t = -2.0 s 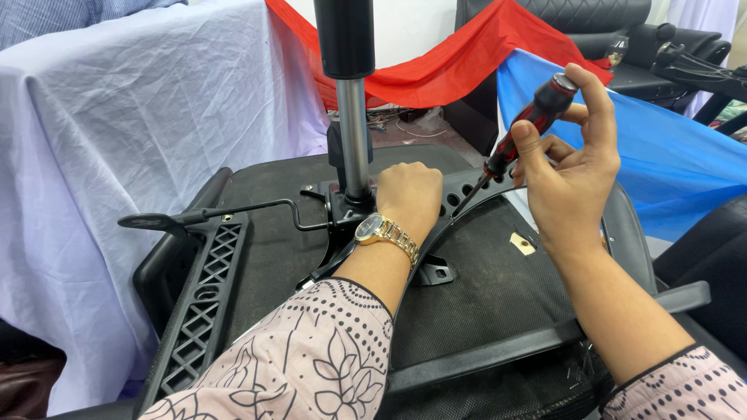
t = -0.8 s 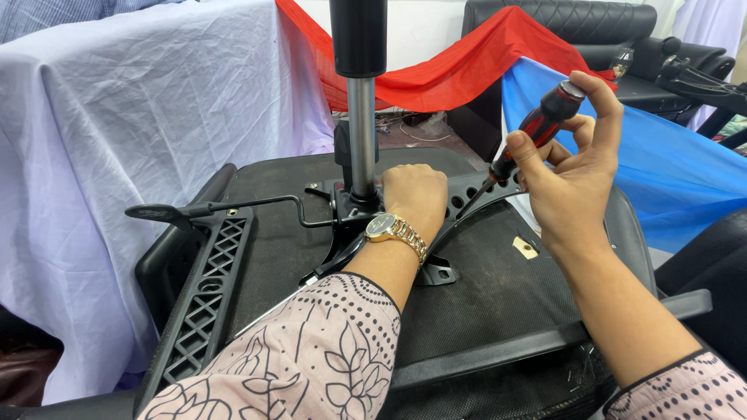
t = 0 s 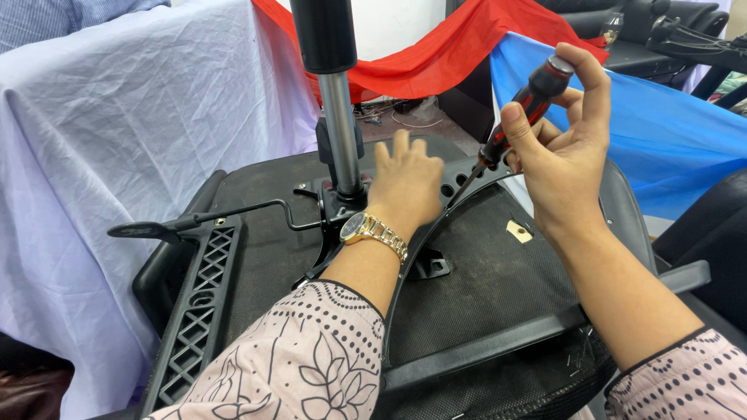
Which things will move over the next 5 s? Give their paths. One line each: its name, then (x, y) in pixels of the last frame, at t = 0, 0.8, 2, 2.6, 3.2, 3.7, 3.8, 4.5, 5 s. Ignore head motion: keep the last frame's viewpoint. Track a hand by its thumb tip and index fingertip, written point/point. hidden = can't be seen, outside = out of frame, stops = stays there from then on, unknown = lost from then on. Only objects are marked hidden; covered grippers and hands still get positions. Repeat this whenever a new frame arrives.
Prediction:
red and black screwdriver: (515, 123) (519, 122) (516, 121) (510, 120) (505, 121) (537, 113) (537, 113) (535, 117) (528, 120)
left hand: (425, 196)/(429, 182) (419, 172)/(420, 164) (415, 183)/(408, 182) (416, 182)/(409, 182) (416, 181)/(410, 179) (455, 193)/(457, 199) (462, 196)/(459, 206) (454, 195)/(450, 202) (443, 183)/(450, 185)
right hand: (507, 113)/(562, 56) (526, 105)/(576, 47) (521, 108)/(569, 52) (527, 109)/(572, 51) (495, 120)/(552, 60) (530, 109)/(594, 61) (530, 107)/(597, 61) (530, 110)/(593, 64) (531, 108)/(591, 64)

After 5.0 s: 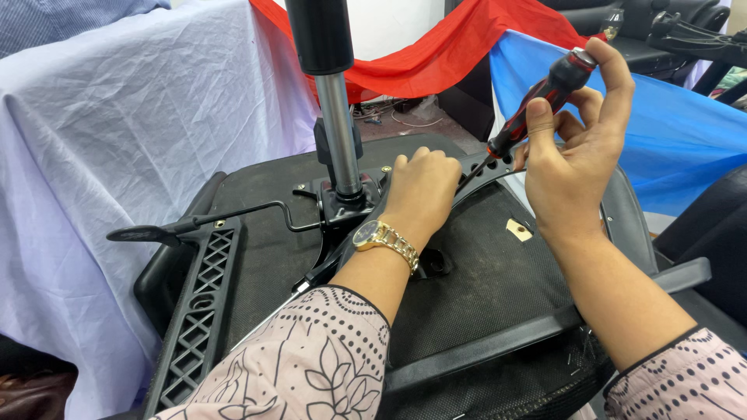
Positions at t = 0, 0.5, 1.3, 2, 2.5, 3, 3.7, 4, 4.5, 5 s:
red and black screwdriver: (525, 117) (517, 122) (514, 121) (510, 123) (510, 123) (512, 124) (507, 119) (506, 117) (508, 115) (513, 120)
left hand: (441, 182)/(449, 183) (444, 186)/(457, 189) (445, 188)/(455, 191) (435, 166)/(445, 148) (477, 191)/(469, 174) (482, 180)/(465, 181) (486, 183)/(458, 180) (488, 186)/(458, 181) (489, 185)/(456, 178) (480, 187)/(459, 178)
right hand: (528, 105)/(588, 60) (516, 108)/(572, 61) (515, 110)/(565, 65) (505, 111)/(558, 50) (517, 107)/(563, 54) (517, 103)/(560, 56) (510, 108)/(562, 48) (509, 108)/(563, 46) (511, 115)/(573, 48) (520, 117)/(575, 58)

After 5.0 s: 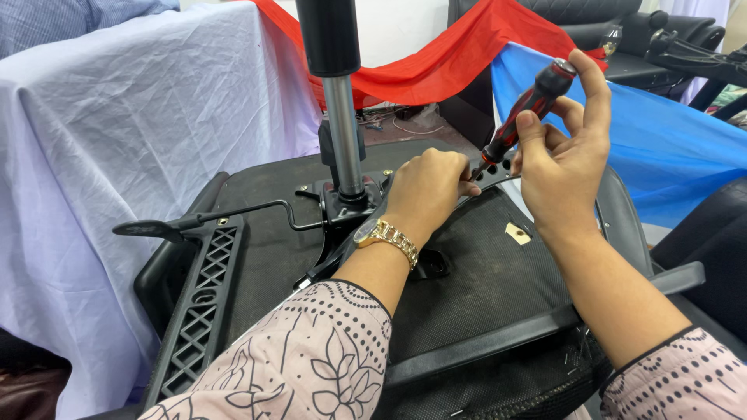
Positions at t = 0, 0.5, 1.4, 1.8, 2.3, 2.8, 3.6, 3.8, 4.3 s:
black plastic armrest with round holes: (487, 176) (488, 176) (486, 175) (488, 175) (487, 175) (489, 176) (467, 187) stops
left hand: (481, 191)/(461, 182) (484, 191)/(463, 182) (486, 196)/(458, 186) (478, 196)/(461, 187) (482, 201)/(454, 188) (488, 207)/(455, 188) (409, 161)/(425, 151) (410, 163)/(419, 156) (412, 170)/(421, 168)
right hand: (522, 123)/(576, 68) (510, 115)/(572, 53) (504, 113)/(561, 53) (511, 114)/(572, 56) (516, 112)/(569, 63) (525, 115)/(583, 59) (512, 112)/(562, 66) (529, 123)/(576, 74) (524, 119)/(572, 70)

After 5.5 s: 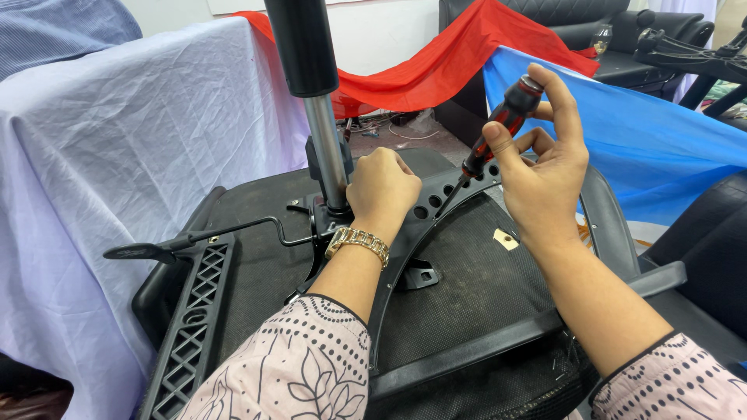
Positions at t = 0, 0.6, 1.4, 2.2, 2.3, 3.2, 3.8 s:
left hand: (404, 178)/(408, 179) (403, 181)/(409, 182) (405, 183)/(408, 181) (407, 185)/(415, 190) (408, 186)/(414, 191) (407, 194)/(409, 191) (405, 195)/(405, 189)

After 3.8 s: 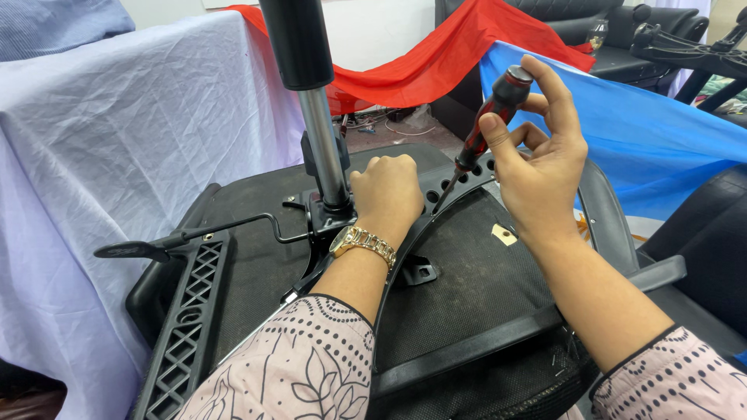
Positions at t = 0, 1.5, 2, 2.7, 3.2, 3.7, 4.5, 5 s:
red and black screwdriver: (482, 133) (497, 127) (495, 126) (488, 127) (484, 126) (487, 124) (498, 126) (511, 121)
left hand: (406, 190)/(406, 184) (409, 175)/(411, 174) (412, 183)/(409, 175) (414, 183)/(410, 176) (408, 173)/(408, 169) (409, 178)/(409, 171) (440, 218)/(435, 200) (434, 195)/(436, 198)
right hand: (482, 122)/(527, 67) (507, 113)/(554, 56) (503, 112)/(548, 59) (486, 115)/(532, 67) (487, 119)/(532, 61) (486, 115)/(537, 58) (496, 118)/(547, 63) (514, 107)/(574, 58)

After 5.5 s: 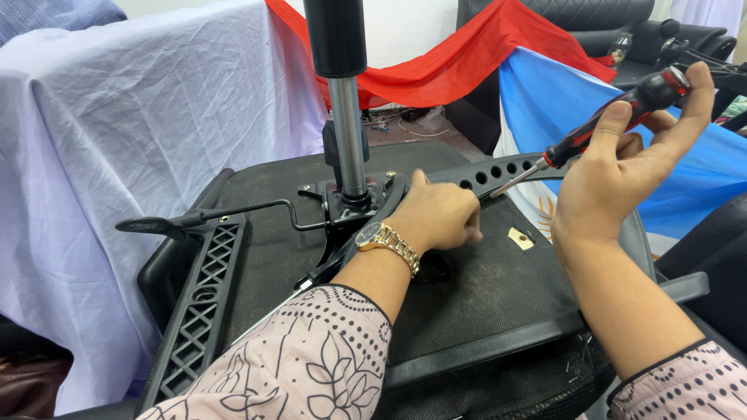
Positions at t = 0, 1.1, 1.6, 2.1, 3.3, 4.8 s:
red and black screwdriver: (589, 133) (564, 136) (544, 153) (548, 133) (501, 150) (484, 149)
black plastic armrest with round holes: (474, 182) (462, 195) (461, 193) (467, 183) (489, 198) (557, 184)
left hand: (473, 241)/(463, 235) (424, 206)/(426, 207) (400, 222)/(426, 225) (404, 193)/(398, 180) (455, 213)/(448, 190) (439, 216)/(440, 206)
right hand: (607, 131)/(686, 92) (604, 102)/(633, 85) (587, 98)/(601, 88) (594, 116)/(635, 87) (498, 132)/(553, 100) (485, 101)/(510, 87)

